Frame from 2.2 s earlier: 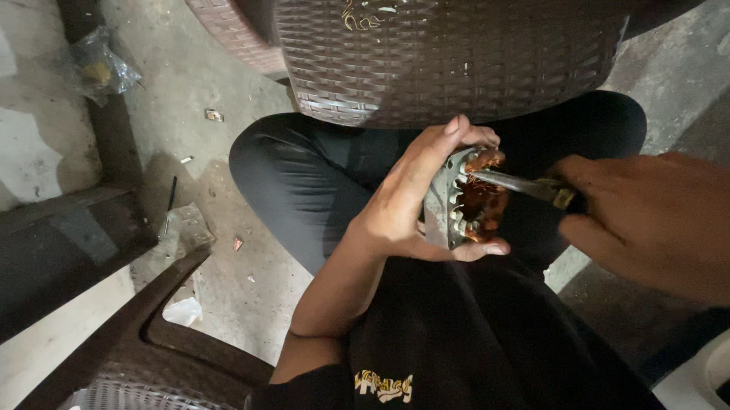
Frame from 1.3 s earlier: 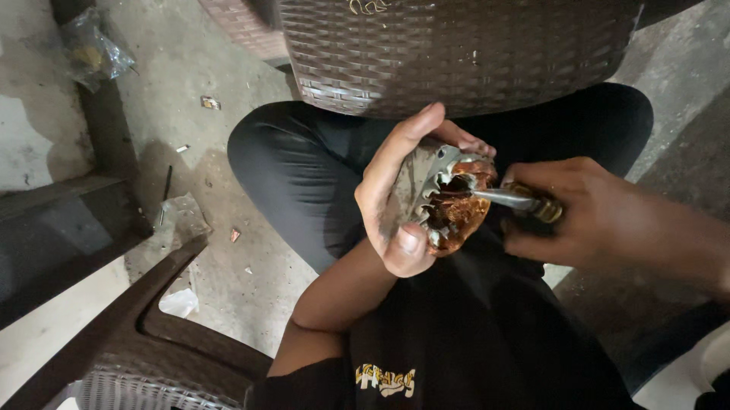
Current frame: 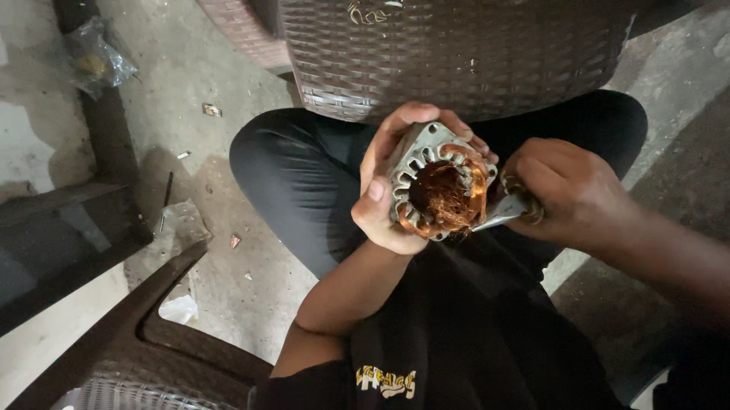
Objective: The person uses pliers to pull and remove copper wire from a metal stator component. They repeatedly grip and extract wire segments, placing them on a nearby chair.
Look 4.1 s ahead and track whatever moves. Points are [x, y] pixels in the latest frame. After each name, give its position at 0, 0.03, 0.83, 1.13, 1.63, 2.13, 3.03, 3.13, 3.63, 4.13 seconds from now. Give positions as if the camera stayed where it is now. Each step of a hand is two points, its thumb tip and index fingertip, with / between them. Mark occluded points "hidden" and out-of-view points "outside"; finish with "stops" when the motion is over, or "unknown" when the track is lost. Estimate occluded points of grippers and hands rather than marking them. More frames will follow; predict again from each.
metal stator with copper windings: [440, 184] [439, 184] [425, 184] [423, 188] [439, 184] [439, 183] [420, 170] [417, 173] [426, 195] [420, 201]
needle-nose pliers with yellow-black handles: [516, 206] [515, 207] [499, 230] [491, 235] [505, 233] [501, 233] [468, 260] [479, 256] [484, 249] [458, 242]
left hand: [376, 183]/[434, 127] [373, 182]/[430, 127] [355, 185]/[423, 132] [355, 189]/[427, 133] [371, 155]/[456, 129] [369, 159]/[450, 123] [355, 176]/[414, 118] [349, 181]/[408, 122] [372, 223]/[409, 146] [387, 251]/[404, 168]
right hand: [505, 212]/[519, 180] [507, 213]/[520, 182] [509, 261]/[487, 227] [509, 271]/[480, 268] [480, 261]/[488, 233] [475, 253]/[480, 214] [473, 282]/[440, 231] [488, 283]/[449, 242] [492, 282]/[463, 277] [464, 277]/[447, 275]

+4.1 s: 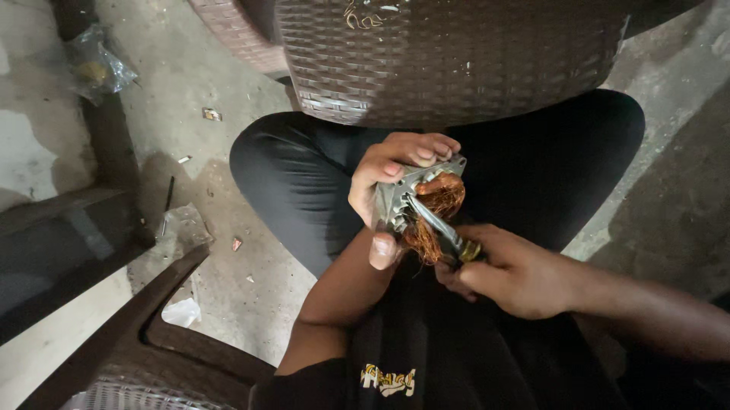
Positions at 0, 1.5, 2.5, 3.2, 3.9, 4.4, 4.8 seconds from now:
metal stator with copper windings: [417, 202] [439, 204] [437, 204] [411, 187] [440, 199] [473, 200] [481, 184]
needle-nose pliers with yellow-black handles: [456, 243] [548, 185] [511, 183] [517, 164] [498, 170] [520, 155] [527, 146]
left hand: [385, 252]/[402, 169] [464, 260]/[397, 179] [501, 276]/[390, 218] [426, 275]/[343, 185] [420, 299]/[366, 179] [457, 302]/[432, 185] [480, 229]/[479, 141]
right hand: [462, 277]/[445, 276] [576, 185]/[603, 136] [550, 191]/[579, 155] [548, 166]/[564, 130] [489, 231]/[460, 163] [488, 211]/[483, 149] [488, 188]/[483, 138]

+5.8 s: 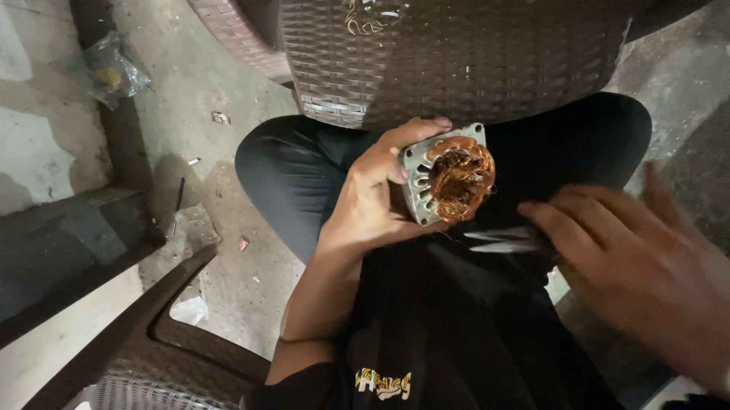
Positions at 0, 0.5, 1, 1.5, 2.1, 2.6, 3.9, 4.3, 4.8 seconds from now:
metal stator with copper windings: [447, 175] [466, 180] [475, 186] [455, 168] [471, 184] [474, 181] [459, 182] [479, 185] [455, 201]
needle-nose pliers with yellow-black handles: [530, 239] [528, 192] [583, 196] [564, 194] [526, 187] [577, 199] [519, 152] [530, 139] [507, 154]
left hand: [457, 216]/[410, 169] [473, 218]/[444, 180] [494, 218]/[453, 185] [477, 198]/[426, 163] [480, 220]/[444, 190] [474, 191]/[449, 184] [484, 229]/[419, 174] [475, 264]/[450, 116] [463, 257]/[464, 141]
right hand: [561, 258]/[536, 203] [568, 226]/[578, 176] [532, 209]/[547, 158] [585, 205]/[608, 155] [564, 203]/[593, 171] [531, 197]/[561, 167] [506, 203]/[488, 149] [510, 201]/[488, 145] [507, 196]/[478, 154]

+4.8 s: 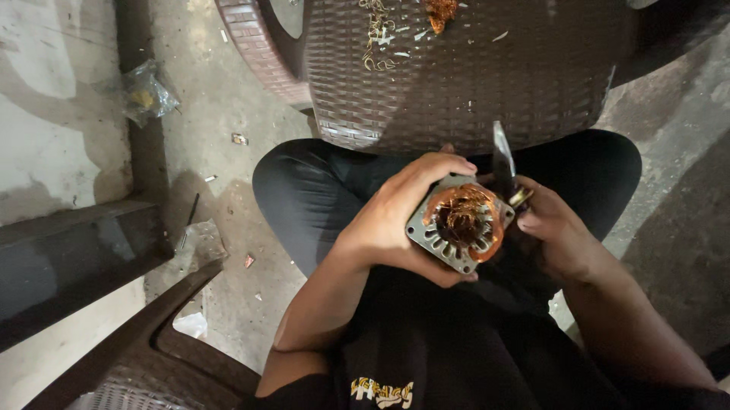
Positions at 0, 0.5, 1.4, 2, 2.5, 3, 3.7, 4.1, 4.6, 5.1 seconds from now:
metal stator with copper windings: [461, 222] [444, 200] [463, 233] [462, 233] [468, 235] [465, 237] [463, 242] [456, 237] [453, 231] [454, 219]
needle-nose pliers with yellow-black handles: [509, 184] [486, 259] [546, 191] [549, 190] [555, 208] [542, 215] [555, 222] [543, 231] [575, 212] [546, 254]
left hand: [467, 275]/[470, 169] [471, 253]/[440, 154] [487, 301]/[456, 178] [493, 305]/[448, 177] [504, 301]/[456, 181] [500, 299]/[456, 184] [490, 303]/[468, 186] [484, 300]/[459, 181] [480, 287]/[453, 182] [478, 251]/[451, 183]
right hand: [508, 222]/[482, 184] [480, 273]/[466, 247] [582, 194]/[572, 143] [582, 190]/[582, 149] [579, 207]/[592, 173] [583, 194]/[631, 202] [613, 211]/[649, 233] [595, 217]/[635, 246] [610, 178]/[631, 160] [569, 291]/[570, 284]

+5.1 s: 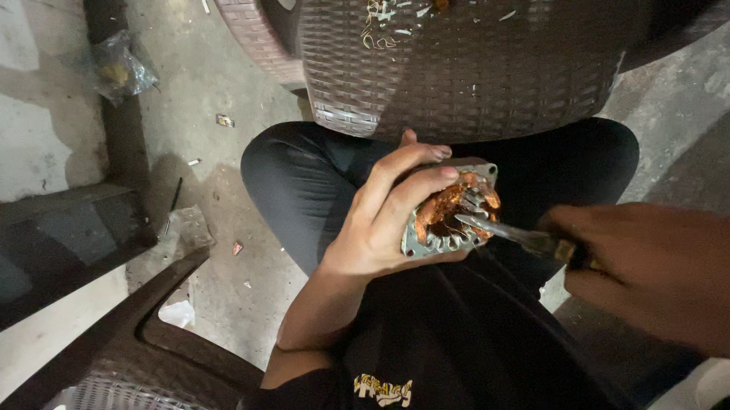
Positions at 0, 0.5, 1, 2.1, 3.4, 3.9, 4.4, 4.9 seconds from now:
metal stator with copper windings: [452, 211] [456, 213] [463, 212] [438, 193] [428, 199] [437, 195] [437, 195] [448, 199]
needle-nose pliers with yellow-black handles: [544, 244] [536, 236] [531, 228] [519, 226] [511, 227] [549, 191] [537, 185] [528, 179]
left hand: [476, 243]/[449, 173] [475, 223]/[462, 178] [468, 203]/[475, 178] [440, 253]/[404, 157] [400, 230]/[414, 154] [436, 226]/[430, 147] [451, 224]/[432, 146] [474, 229]/[448, 154]
right hand: [568, 282]/[568, 273] [547, 270]/[569, 276] [569, 277]/[594, 266] [525, 286]/[540, 281] [530, 266]/[525, 240] [570, 212]/[575, 165] [564, 188]/[586, 157] [558, 181]/[603, 162]

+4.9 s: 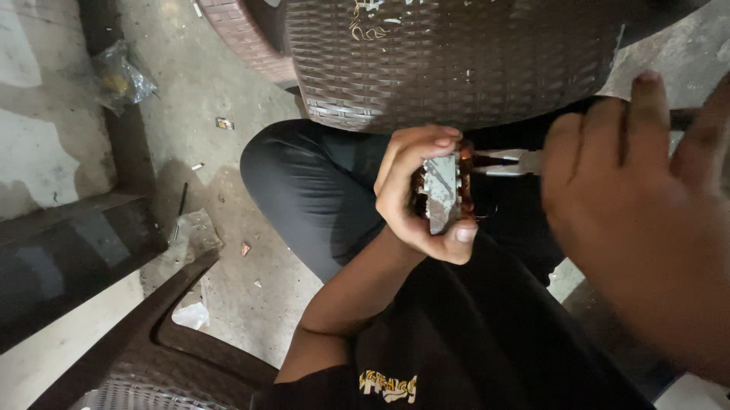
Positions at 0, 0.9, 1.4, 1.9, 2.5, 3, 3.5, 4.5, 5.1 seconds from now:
metal stator with copper windings: [445, 189] [439, 185] [436, 182] [437, 175] [424, 222] [437, 227] [427, 225] [447, 220] [455, 218]
needle-nose pliers with yellow-black handles: [530, 163] [527, 179] [509, 185] [500, 184] [537, 213] [532, 216] [522, 229] [527, 233] [513, 220]
left hand: [473, 219]/[444, 142] [402, 206]/[437, 137] [389, 189]/[432, 132] [394, 186]/[432, 126] [382, 312]/[388, 197] [424, 337]/[397, 227] [395, 310]/[378, 217] [444, 274]/[414, 206] [433, 259]/[433, 177]
right hand: [562, 164]/[609, 142] [542, 204]/[577, 179] [547, 176]/[577, 187] [524, 178]/[559, 188] [568, 237]/[568, 163] [560, 231]/[567, 180] [546, 287]/[559, 213] [555, 284]/[565, 226] [550, 222]/[586, 228]

